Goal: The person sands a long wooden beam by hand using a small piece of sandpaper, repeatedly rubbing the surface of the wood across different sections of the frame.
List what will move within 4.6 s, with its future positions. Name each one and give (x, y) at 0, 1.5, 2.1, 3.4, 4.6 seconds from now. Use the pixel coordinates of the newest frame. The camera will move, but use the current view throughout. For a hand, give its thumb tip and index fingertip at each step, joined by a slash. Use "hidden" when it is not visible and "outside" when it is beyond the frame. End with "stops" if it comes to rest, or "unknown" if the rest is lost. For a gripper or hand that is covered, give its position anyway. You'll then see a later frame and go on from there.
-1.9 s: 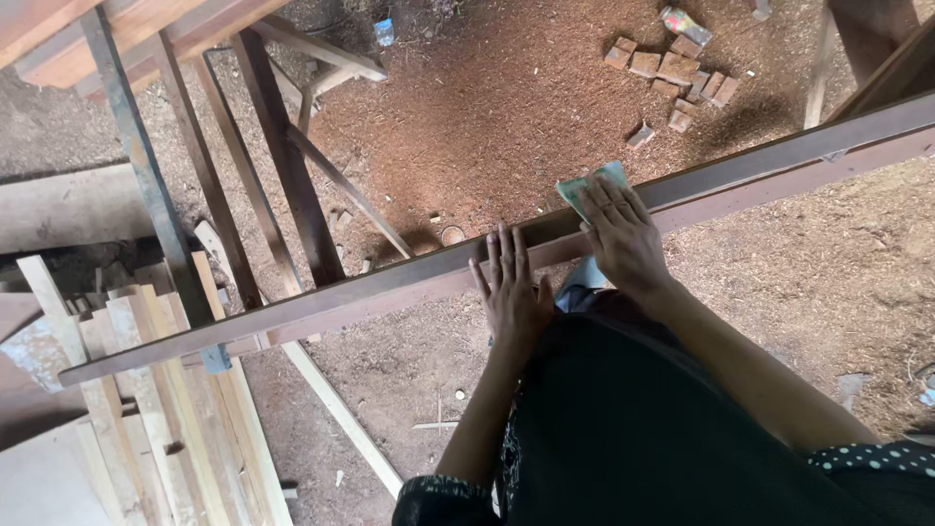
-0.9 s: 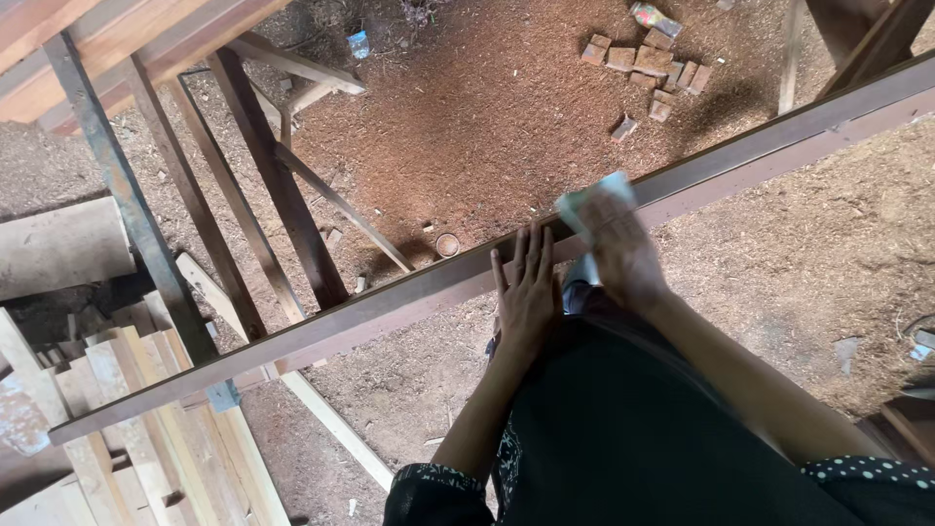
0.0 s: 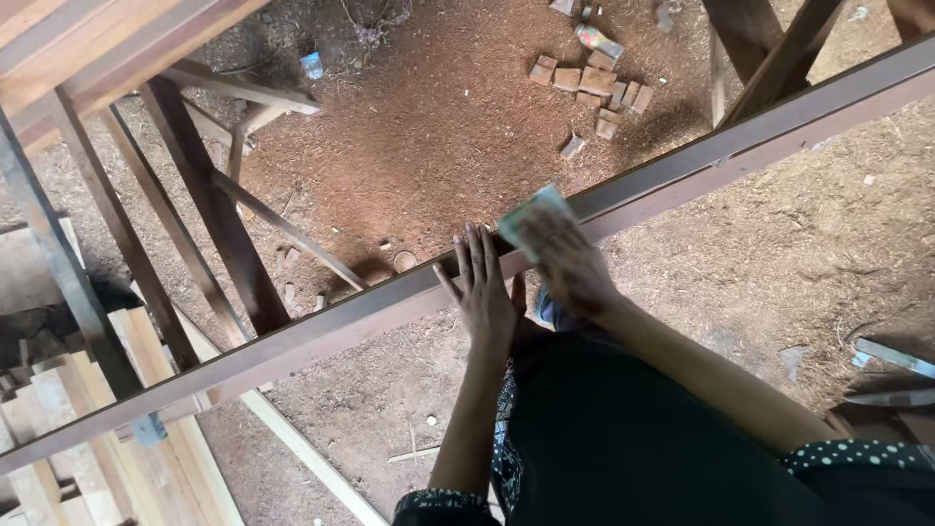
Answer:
green folded sandpaper: (536, 221) (563, 204) (574, 201) (565, 213) (572, 195)
left hand: (519, 267)/(479, 227) (523, 291)/(485, 240) (506, 294)/(477, 244) (533, 294)/(500, 237) (540, 281)/(502, 227)
right hand: (538, 256)/(528, 218) (546, 238)/(537, 205) (546, 243)/(541, 213) (560, 242)/(554, 211) (559, 229)/(557, 191)

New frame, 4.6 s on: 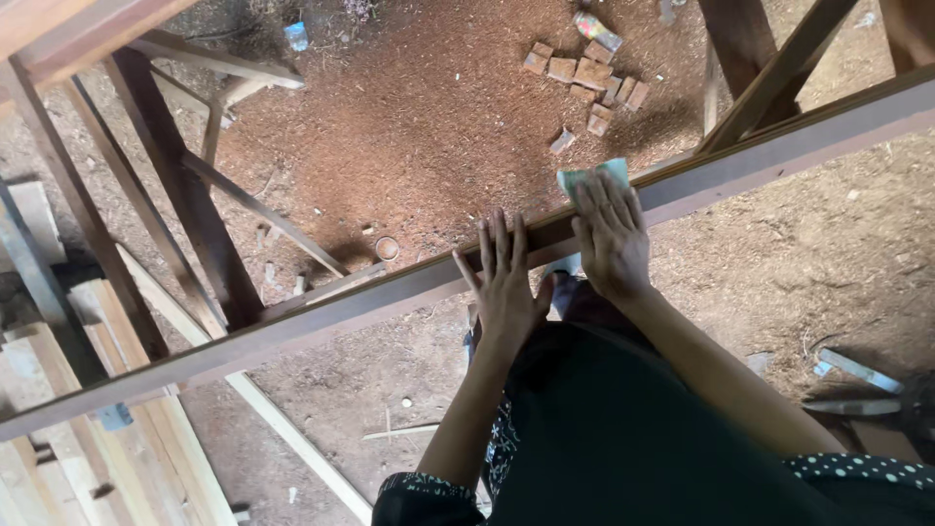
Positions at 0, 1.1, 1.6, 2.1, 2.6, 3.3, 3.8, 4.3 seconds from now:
green folded sandpaper: (593, 183) (589, 212) (589, 214) (606, 207) (640, 189) (651, 179) (724, 144) (685, 174)
left hand: (554, 272)/(518, 214) (553, 266)/(524, 213) (555, 274)/(527, 214) (555, 275)/(531, 213) (609, 260)/(583, 203) (633, 245)/(608, 189) stops
right hand: (578, 218)/(578, 179) (571, 254)/(572, 213) (580, 245)/(565, 208) (588, 235)/(584, 202) (626, 225)/(619, 192) (644, 221)/(633, 179) (702, 185)/(705, 141) (675, 225)/(668, 184)

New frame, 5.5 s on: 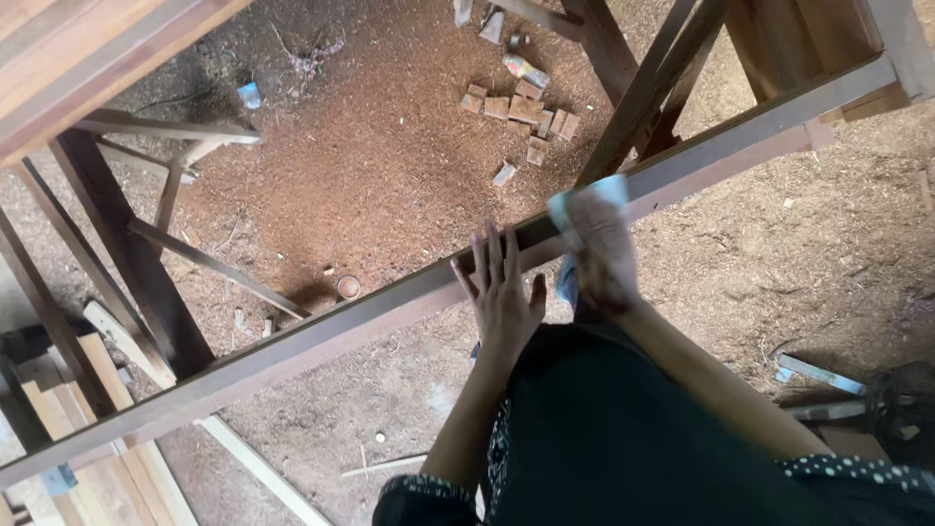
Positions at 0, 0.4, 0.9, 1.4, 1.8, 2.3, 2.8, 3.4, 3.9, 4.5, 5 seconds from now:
green folded sandpaper: (589, 205) (576, 214) (606, 185) (608, 168) (610, 171) (605, 186) (599, 204) (629, 186) (619, 178) (585, 216) (658, 154)
left hand: (540, 275)/(503, 227) (555, 265)/(520, 216) (544, 258)/(520, 218) (545, 257)/(518, 216) (547, 260)/(519, 217) (553, 264)/(526, 213) (555, 267)/(532, 219) (560, 268)/(540, 222) (555, 264)/(536, 220) (561, 268)/(538, 219) (551, 265)/(532, 220)
right hand: (573, 238)/(568, 209) (580, 253)/(568, 219) (598, 223)/(588, 185) (600, 197)/(580, 175) (592, 192)/(574, 160) (607, 221)/(577, 198) (605, 247)/(589, 205) (618, 213)/(614, 184) (613, 208)/(592, 189) (583, 254)/(569, 222) (639, 181)/(639, 152)

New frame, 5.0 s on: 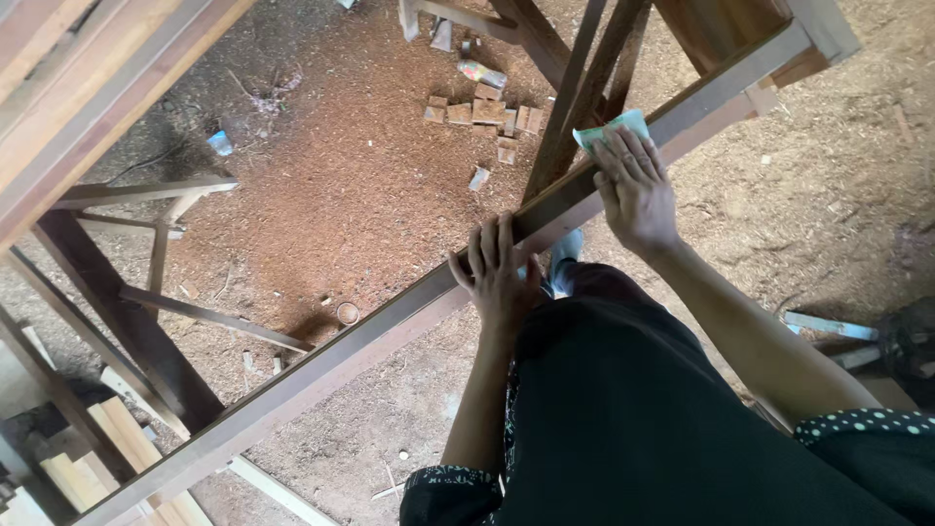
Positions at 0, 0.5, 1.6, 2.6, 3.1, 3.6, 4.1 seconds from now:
green folded sandpaper: (612, 139) (552, 202) (619, 131) (615, 143) (644, 129) (635, 128) (647, 119)
left hand: (530, 259)/(504, 218) (534, 259)/(503, 220) (530, 256)/(501, 216) (545, 234)/(513, 191) (577, 232)/(562, 185) (573, 228)/(559, 182) (582, 240)/(554, 186)
right hand: (599, 167)/(594, 139) (565, 230)/(551, 219) (617, 156)/(600, 143) (625, 165)/(609, 148) (632, 162)/(628, 136) (649, 153)/(628, 136) (635, 149)/(616, 137)

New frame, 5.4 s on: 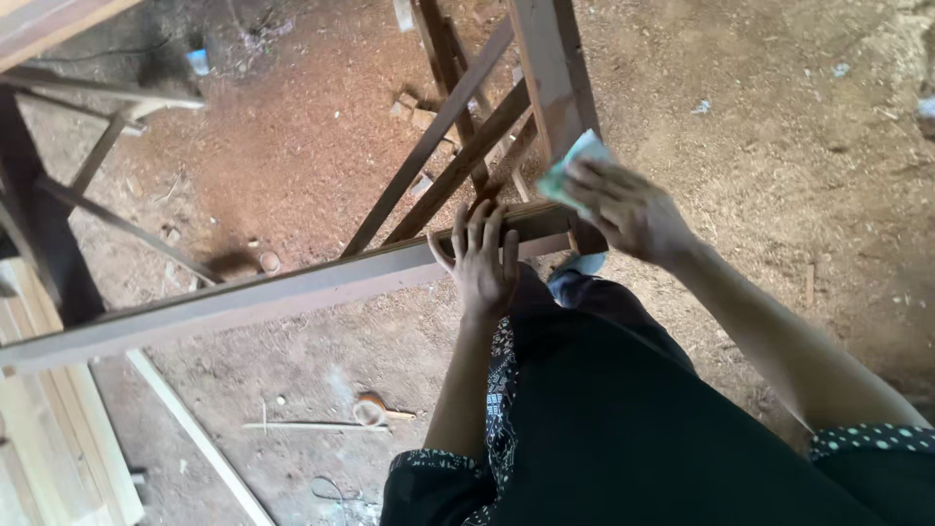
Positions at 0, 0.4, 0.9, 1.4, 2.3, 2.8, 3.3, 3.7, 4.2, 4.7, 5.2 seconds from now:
green folded sandpaper: (576, 171) (566, 166) (558, 147) (539, 113) (489, 7) (476, 10) outside outside outside outside outside
left hand: (511, 233)/(502, 208) (521, 223)/(508, 201) (555, 198)/(515, 171) (555, 163)/(503, 157) (520, 109)/(481, 115) (489, 84)/(460, 96) (486, 38)/(459, 57) (488, 24)/(465, 48) (480, 27)/(461, 50) (493, 4)/(468, 30) (486, 16)/(476, 39)
right hand: (587, 210)/(549, 201) (574, 214)/(553, 193) (579, 162)/(546, 158) (565, 137)/(541, 128) (521, 38)/(505, 42) (498, 9)/(476, 6) outside outside outside outside outside

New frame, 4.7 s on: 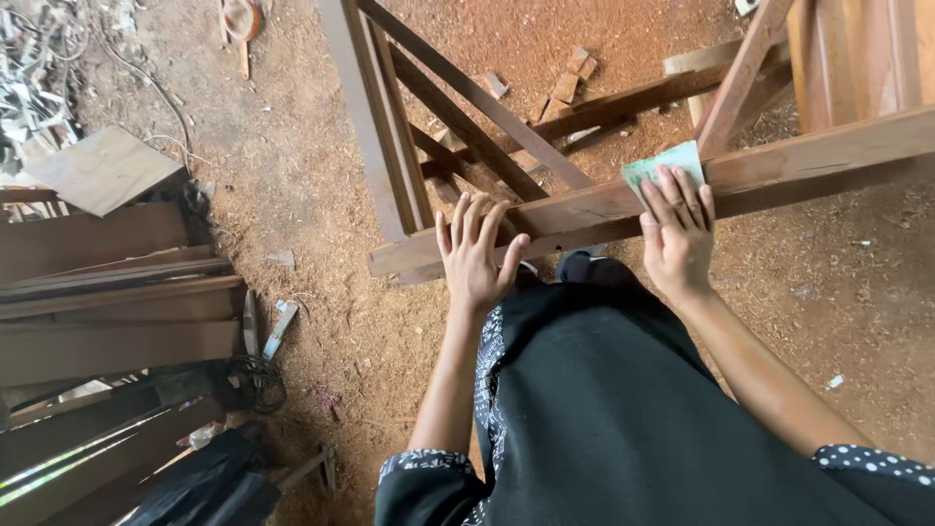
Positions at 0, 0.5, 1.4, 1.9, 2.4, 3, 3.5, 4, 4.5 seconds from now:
green folded sandpaper: (665, 175) (566, 201) (592, 195) (683, 154) (610, 202) (608, 196) (575, 204) (560, 190) (483, 218)
left hand: (519, 229)/(497, 199) (515, 217)/(497, 205) (517, 220)/(500, 206) (515, 221)/(497, 206) (516, 220)/(499, 206) (512, 219)/(503, 202) (510, 225)/(503, 203) (497, 253)/(462, 214) (477, 265)/(422, 222)
right hand: (647, 209)/(644, 180) (560, 244)/(548, 219) (582, 241)/(574, 220) (653, 202)/(653, 171) (604, 233)/(610, 207) (593, 234)/(600, 205) (571, 235)/(567, 208) (549, 236)/(547, 200) (490, 253)/(465, 228)

